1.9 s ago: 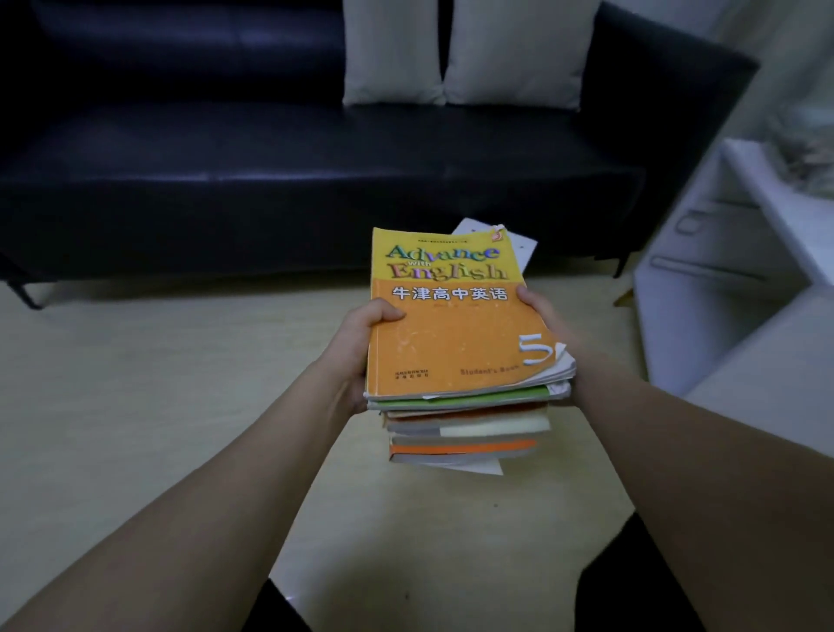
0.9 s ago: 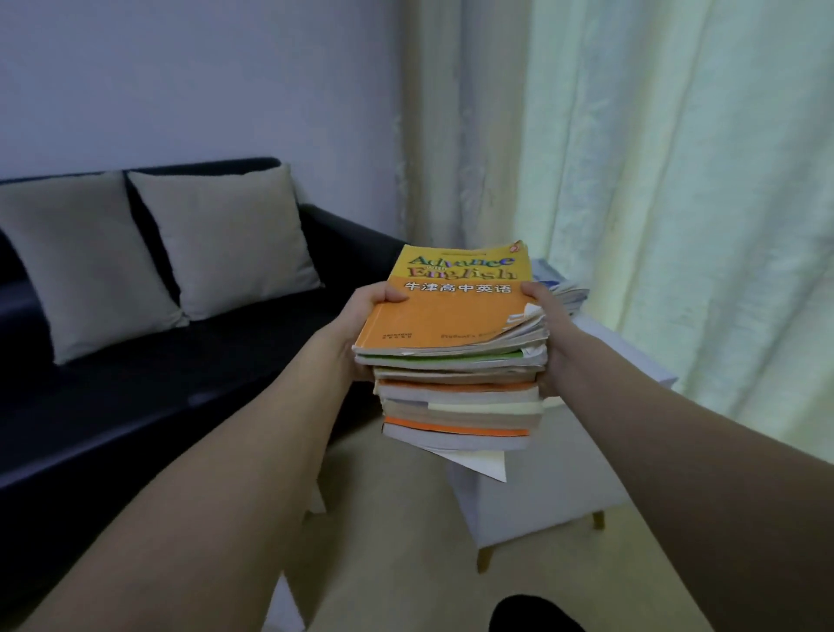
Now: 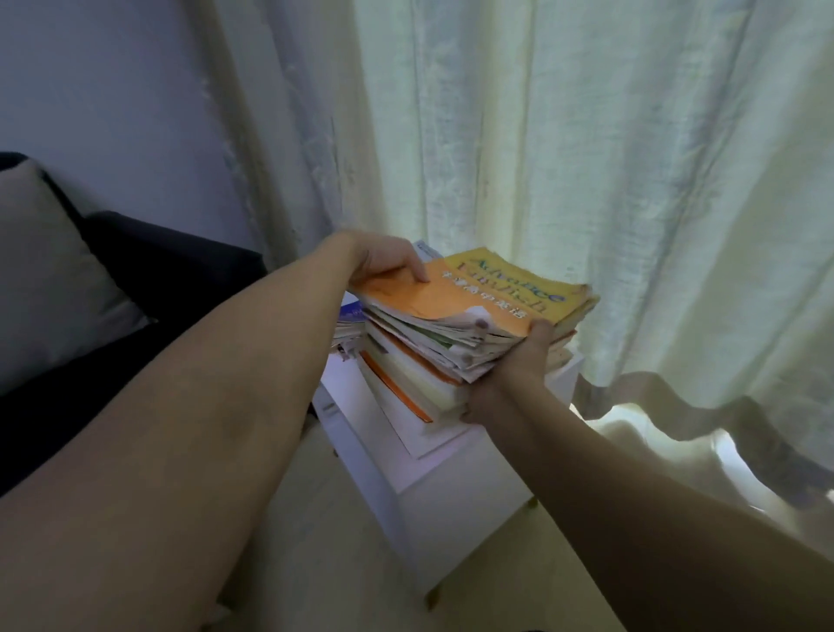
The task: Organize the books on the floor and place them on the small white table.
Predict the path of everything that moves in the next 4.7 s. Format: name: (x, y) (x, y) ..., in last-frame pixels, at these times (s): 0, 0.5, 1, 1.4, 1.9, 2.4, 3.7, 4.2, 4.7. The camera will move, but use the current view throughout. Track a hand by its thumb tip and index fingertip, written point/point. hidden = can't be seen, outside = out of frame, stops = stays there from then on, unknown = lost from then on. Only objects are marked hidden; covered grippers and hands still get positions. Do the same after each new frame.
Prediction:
stack of books with orange and yellow English textbook on top: (469, 331) (460, 336) (459, 332) (442, 344) stops
blue and white math textbook: (352, 305) (352, 305) (352, 305) (352, 305) (352, 305) (296, 307) (78, 408) (193, 542) (284, 428)
left hand: (427, 283)/(420, 303) (433, 297)/(434, 281) (431, 296)/(431, 281) (338, 293)/(340, 274) (245, 296)/(243, 277) (318, 295)/(303, 294) (165, 407)/(158, 366) (204, 501)/(207, 509) (281, 418)/(285, 418)
right hand: (524, 304)/(484, 322) (498, 314)/(529, 334) (512, 318)/(546, 284) (420, 287)/(425, 261) (286, 287)/(282, 300) (300, 342)/(310, 328) (245, 328)/(274, 311) (306, 462)/(302, 455) (359, 398)/(364, 398)

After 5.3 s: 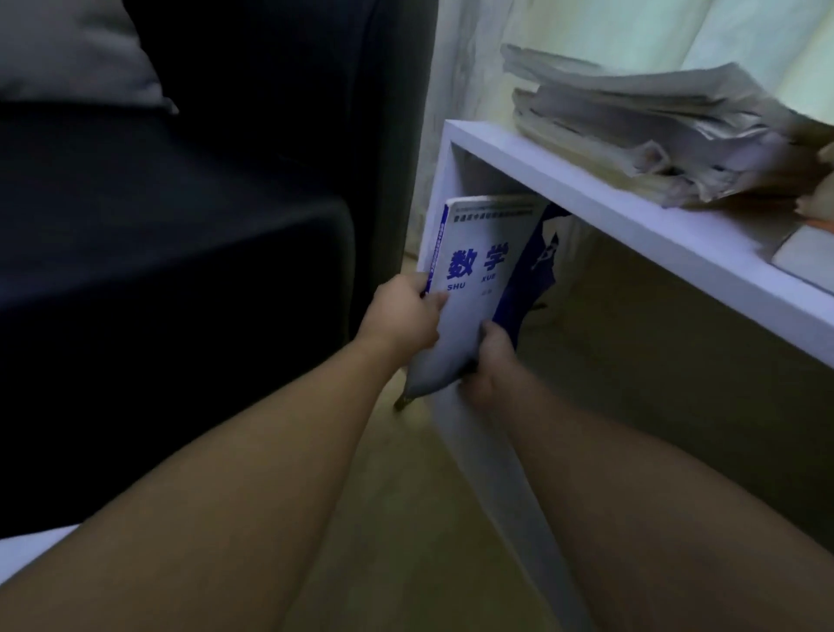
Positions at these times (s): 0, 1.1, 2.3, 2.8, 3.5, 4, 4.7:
blue and white math textbook: (477, 287) (484, 268) (482, 271) (483, 275) (532, 252) stops
left hand: (442, 287)/(444, 293) (433, 301)/(431, 300) (442, 305)/(428, 299) (410, 307)/(386, 281) outside outside (662, 87)/(585, 80)
right hand: (474, 317)/(462, 337) (501, 279)/(501, 290) (511, 270)/(546, 277) (478, 303)/(515, 298) outside outside outside/(739, 53)

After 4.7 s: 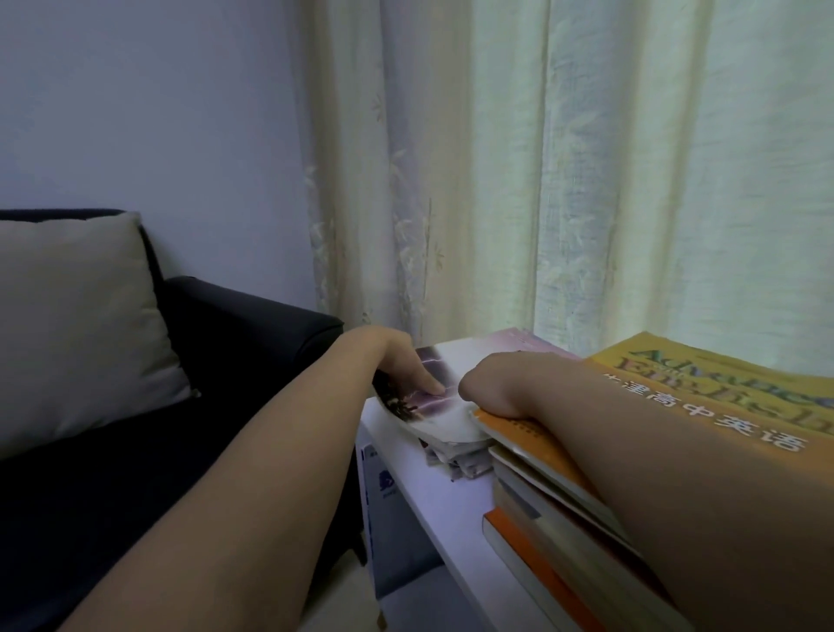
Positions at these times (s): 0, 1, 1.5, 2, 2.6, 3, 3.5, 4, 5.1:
pink physics textbook with lightning cover: (467, 378) (245, 604) (348, 624) (430, 500) (420, 490) (429, 489) (427, 486) (425, 487) (389, 533)
left hand: (446, 395)/(414, 384) (122, 514)/(127, 540) (295, 563)/(302, 568) (389, 485)/(390, 492) (378, 498)/(365, 492) (387, 534)/(383, 527) (384, 531)/(384, 525) (384, 536)/(378, 527) (290, 530)/(280, 490)
right hand: (466, 380)/(470, 383) (320, 472)/(310, 475) unknown

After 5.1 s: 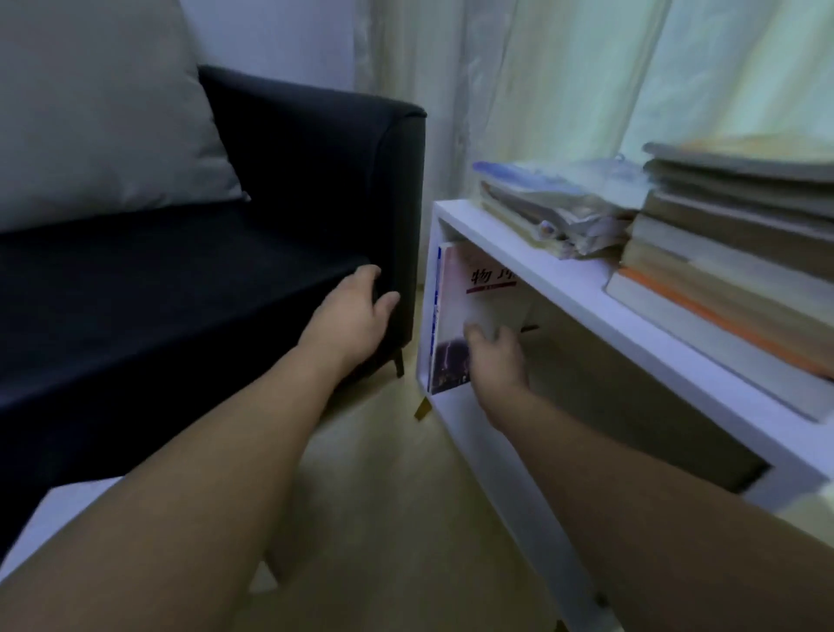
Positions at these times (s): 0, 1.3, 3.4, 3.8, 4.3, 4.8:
blue physics textbook with satellite cover: (567, 180) (553, 67) (484, 309) stops
left hand: (396, 288)/(378, 258) (435, 69)/(437, 66) (442, 327)/(439, 336) (443, 332)/(435, 338) (442, 321)/(429, 325) (428, 314)/(419, 302)
right hand: (470, 320)/(491, 319) (541, 187)/(544, 136) (495, 324)/(480, 337) (490, 321)/(494, 340) (492, 310)/(500, 335) (488, 316)/(504, 334)

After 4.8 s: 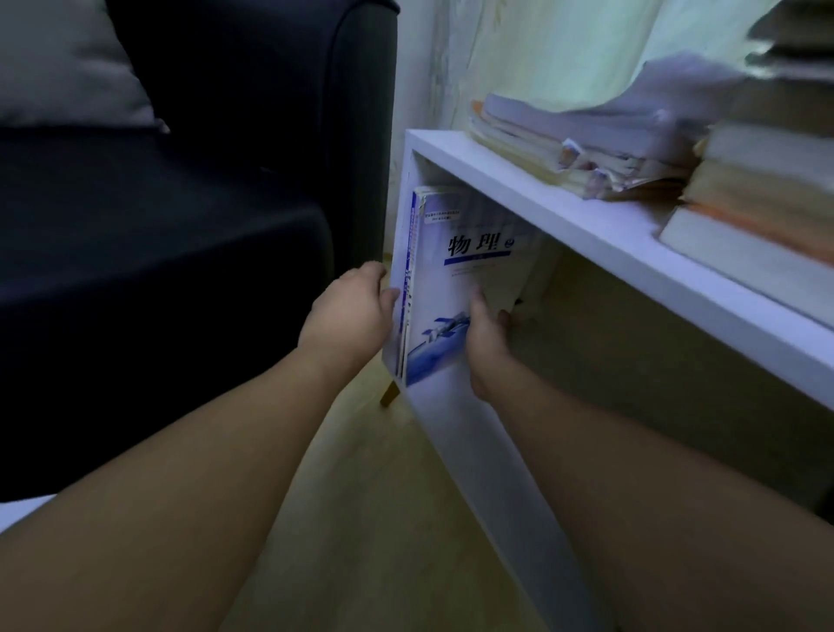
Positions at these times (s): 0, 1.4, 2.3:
blue physics textbook with satellite cover: (461, 280) (470, 298) (470, 298)
white magazine with red title banner: (612, 115) (554, 156) (558, 129)
left hand: (399, 279)/(387, 264) (600, 110)/(526, 110) (609, 57)/(579, 42)
right hand: (473, 286)/(488, 309) (692, 68)/(708, 89) (699, 30)/(678, 70)

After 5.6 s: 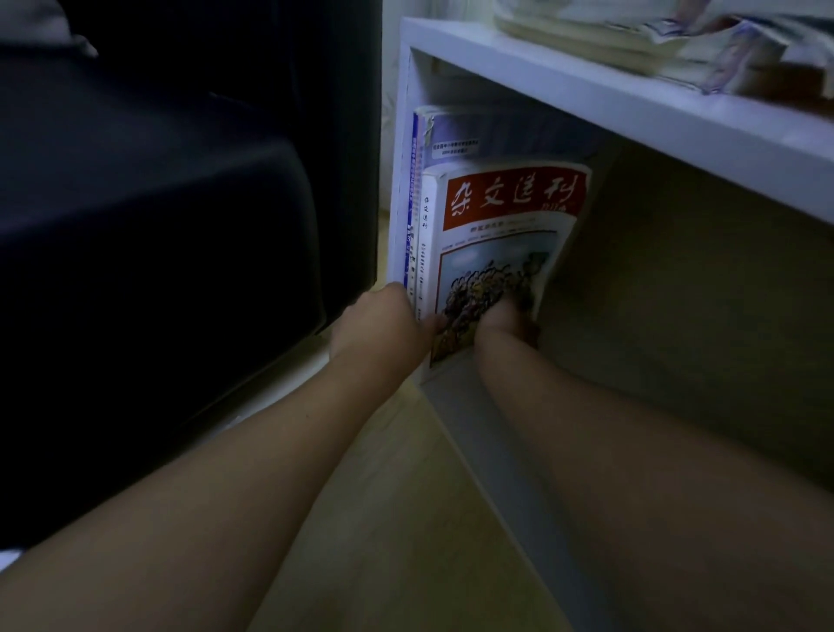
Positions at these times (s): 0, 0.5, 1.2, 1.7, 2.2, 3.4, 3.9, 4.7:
white magazine with red title banner: (495, 261) (505, 271) (603, 197) stops
blue and yellow English textbook: hidden outside outside outside outside (484, 331) (496, 267) (489, 269)
left hand: (445, 313)/(409, 303) (420, 310)/(385, 299) unknown
right hand: (510, 294)/(511, 322) (499, 288)/(487, 314) unknown

